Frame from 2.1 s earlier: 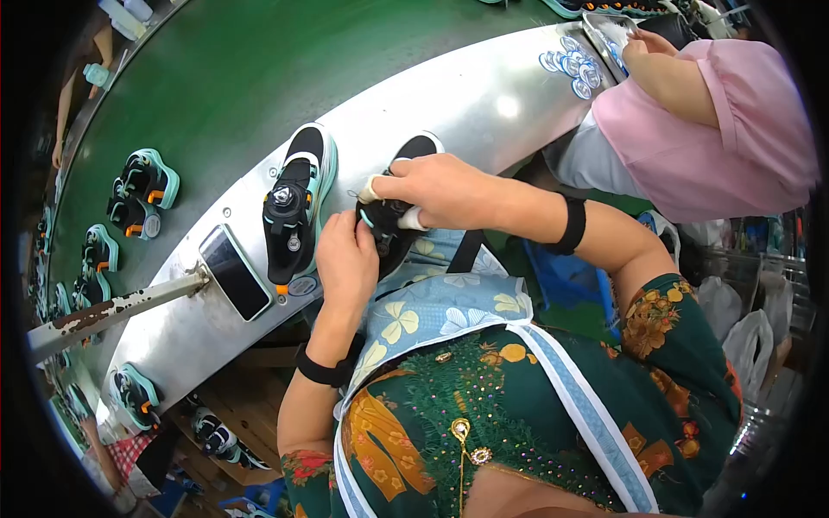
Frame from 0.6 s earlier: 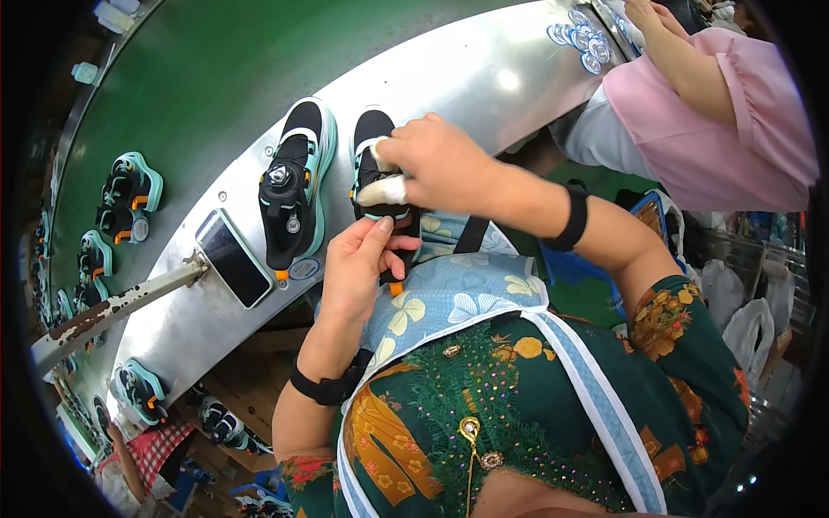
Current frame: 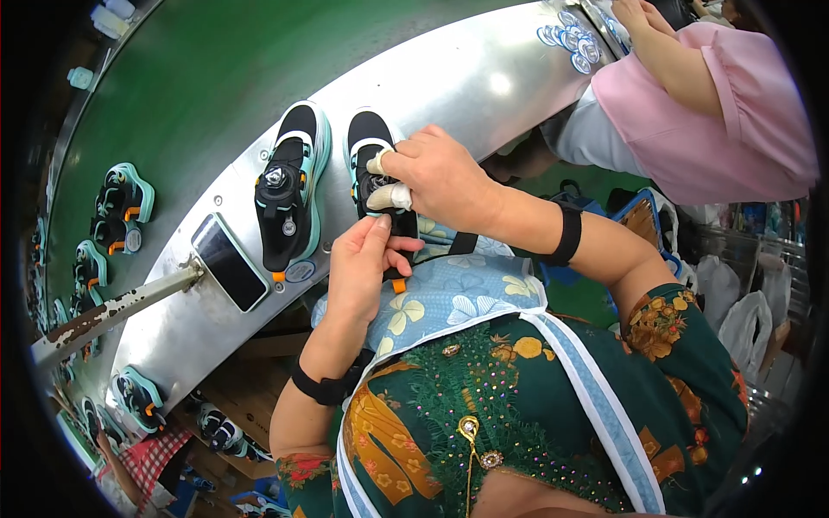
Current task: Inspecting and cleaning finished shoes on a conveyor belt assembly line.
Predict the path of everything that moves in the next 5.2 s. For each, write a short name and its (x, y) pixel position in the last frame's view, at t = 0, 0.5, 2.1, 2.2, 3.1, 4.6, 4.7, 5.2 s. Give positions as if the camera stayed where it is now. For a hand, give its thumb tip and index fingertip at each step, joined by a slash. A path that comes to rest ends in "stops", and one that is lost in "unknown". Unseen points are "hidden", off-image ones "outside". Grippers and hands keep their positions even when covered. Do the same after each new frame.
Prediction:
black and mint sneaker: (291, 189) (291, 189) (295, 188) (293, 186) (153, 95) (138, 133) stops
black and mint sneaker: (380, 194) (383, 193) (396, 197) (396, 197) (200, 86) (168, 99) stops
black and mint sneaker: hidden hidden hidden hidden outside (409, 170) (411, 167) (413, 181)
left hand: (385, 217)/(404, 225) (383, 213)/(403, 223) (305, 204)/(329, 206) (305, 204)/(331, 206) (195, 128)/(194, 111) (421, 234)/(425, 222) (418, 229)/(422, 219) (409, 205)/(416, 215)
right hand: (383, 200)/(370, 170) (392, 189)/(371, 163) (312, 181)/(284, 174) (313, 179)/(283, 171) (447, 14)/outside (426, 179)/(371, 154) (435, 187)/(384, 170) (428, 188)/(404, 168)

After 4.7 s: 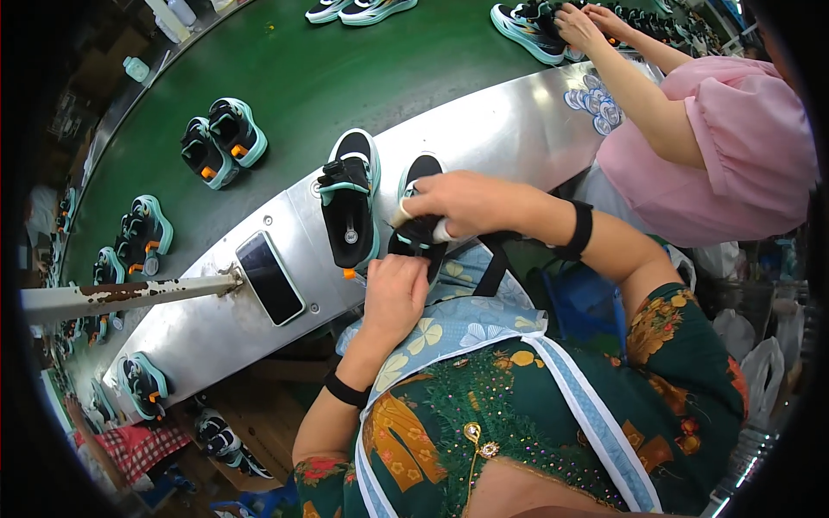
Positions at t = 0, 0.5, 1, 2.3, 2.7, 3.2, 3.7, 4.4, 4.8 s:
black and mint sneaker: (350, 199) (350, 199) (348, 212) (348, 238) (360, 239) (370, 233) (375, 231) (368, 224) (368, 224)
black and mint sneaker: (418, 218) (420, 229) (422, 240) (423, 242) (435, 230) (446, 225) (449, 224) (434, 208) (438, 204)
left hand: (423, 270)/(427, 262) (416, 249)/(422, 259) (331, 219)/(327, 211) (350, 234)/(352, 227) (364, 255)/(374, 236) (365, 243)/(373, 221) (377, 242)/(379, 229) (433, 242)/(445, 252) (439, 240)/(448, 250)
right hand: (439, 235)/(397, 218) (433, 236)/(413, 217) (356, 193)/(318, 169) (413, 241)/(414, 224) (425, 236)/(431, 217) (444, 245)/(434, 213) (439, 232)/(444, 210) (425, 228)/(415, 207) (428, 230)/(419, 209)

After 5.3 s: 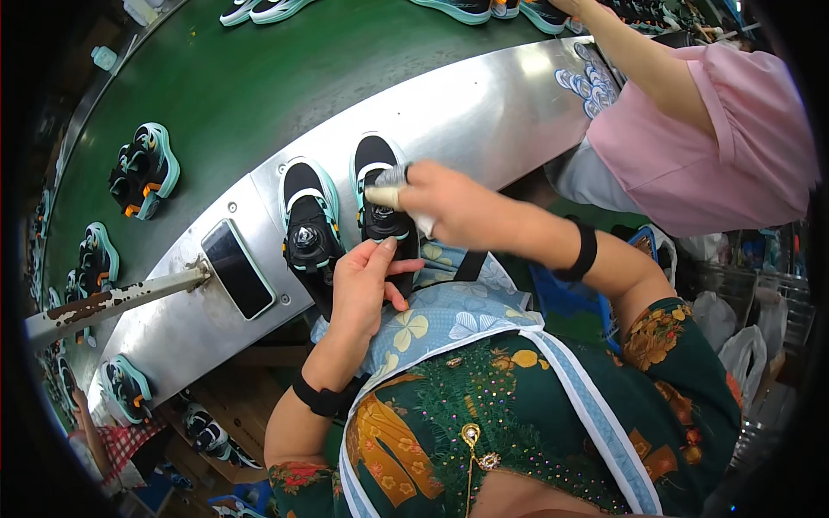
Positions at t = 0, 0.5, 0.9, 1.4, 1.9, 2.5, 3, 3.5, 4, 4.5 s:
black and mint sneaker: (312, 233) (326, 237) (347, 245) (350, 240) (353, 236) (352, 236) (350, 218) (354, 228) (356, 219) (361, 216)
black and mint sneaker: (385, 210) (400, 197) stops
left hand: (393, 240)/(405, 247) (315, 236)/(307, 213) (356, 252)/(356, 222) (362, 258)/(360, 213) (366, 247)/(360, 209) (358, 252)/(361, 222) (368, 214)/(336, 212) (359, 236)/(352, 213) (376, 244)/(326, 206) (363, 274)/(346, 253)
right hand: (413, 226)/(371, 201) (383, 166)/(350, 144) (359, 194)/(319, 187) (361, 190)/(326, 183) (362, 186)/(327, 177) (363, 183)/(328, 175) (369, 187)/(349, 181) (369, 184)/(354, 184) (365, 237)/(351, 217) (398, 189)/(377, 166)

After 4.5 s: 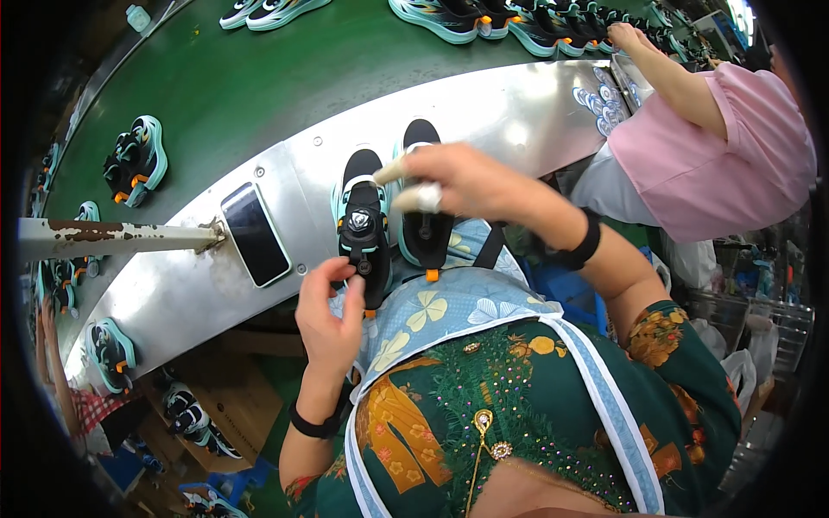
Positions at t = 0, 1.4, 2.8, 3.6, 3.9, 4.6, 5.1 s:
black and mint sneaker: (363, 227) (370, 193) (179, 112) stops
black and mint sneaker: (424, 197) (427, 186) (221, 80) stops
black and mint sneaker: (434, 18) (434, 18) (434, 18) (434, 18) (376, 146) (386, 177) (397, 177)
black and mint sneaker: (482, 17) (482, 17) (482, 17) (440, 200) (455, 194) (455, 194) (475, 189)
left hand: (358, 286)/(343, 262) (428, 269)/(424, 234) (321, 196)/(313, 178) (424, 230)/(420, 246) (339, 179)/(335, 169) (374, 198)/(353, 207) (411, 188)/(396, 165)
right hand: (401, 205)/(383, 178) (427, 192)/(418, 166) (468, 215)/(444, 202) (450, 222)/(422, 190) (418, 147)/(389, 113) (397, 196)/(372, 168) (462, 213)/(447, 190)

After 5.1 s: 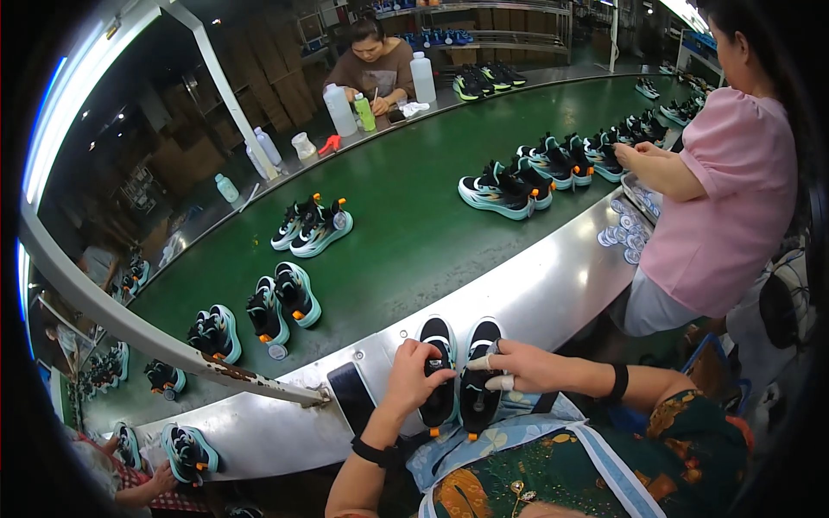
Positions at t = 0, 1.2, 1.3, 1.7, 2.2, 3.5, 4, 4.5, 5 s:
black and mint sneaker: (437, 369) (454, 366) (458, 366) (465, 353) (469, 346) (476, 355) (483, 356) (487, 351) (410, 298)
black and mint sneaker: (482, 373) (496, 364) (500, 364) (508, 352) (519, 346) (537, 344) (537, 344) (537, 344) (456, 283)
left hand: (453, 374)/(440, 359) (465, 361)/(464, 339) (469, 362)/(466, 339) (463, 343)/(459, 327) (504, 356)/(521, 364) (478, 364)/(490, 369) (491, 366)/(502, 362) (506, 370)/(498, 365) (453, 313)/(444, 301)
right hand: (489, 387)/(477, 373) (494, 375)/(501, 359) (494, 373)/(503, 357) (503, 354)/(506, 339) (521, 333)/(510, 326) (487, 351)/(473, 341) (494, 357)/(491, 340) (502, 323)/(501, 311) (540, 254)/(536, 239)

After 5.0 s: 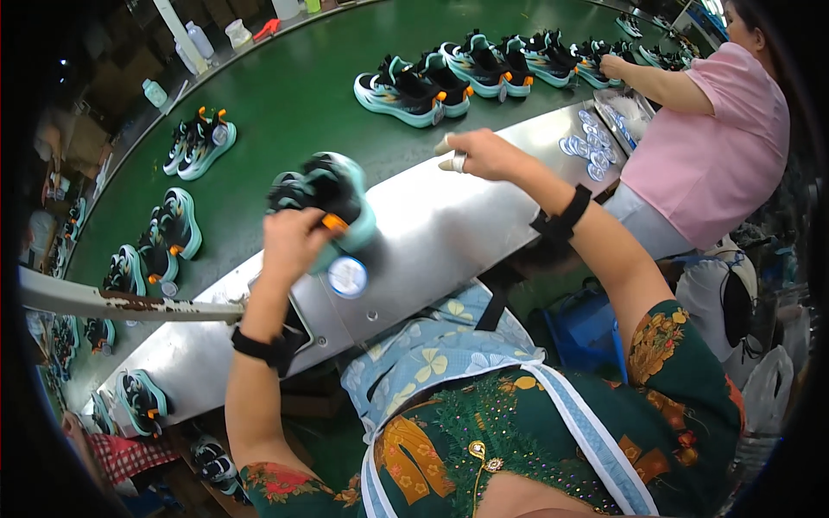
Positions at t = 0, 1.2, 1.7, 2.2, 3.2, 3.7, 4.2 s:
black and mint sneaker: (298, 214) (235, 203) stops
black and mint sneaker: (341, 198) (261, 168) stops
black and mint sneaker: (398, 95) (398, 95) (398, 95) (398, 95) (395, 247) (403, 266) (411, 275)
black and mint sneaker: (440, 85) (428, 265) (440, 269) (443, 274) (450, 286) (457, 265) (457, 262)
left hand: (333, 235)/(325, 221) (419, 314)/(427, 309) (433, 293)/(438, 301) (422, 294)/(431, 297) (387, 260)/(372, 256) (426, 303)/(418, 299) (436, 271)/(428, 256)
right hand: (441, 169)/(440, 151) (444, 274)/(411, 253) (458, 274)/(434, 260) (446, 255)/(437, 241) (405, 255)/(385, 228) (471, 274)/(450, 258) (464, 268)/(452, 247)

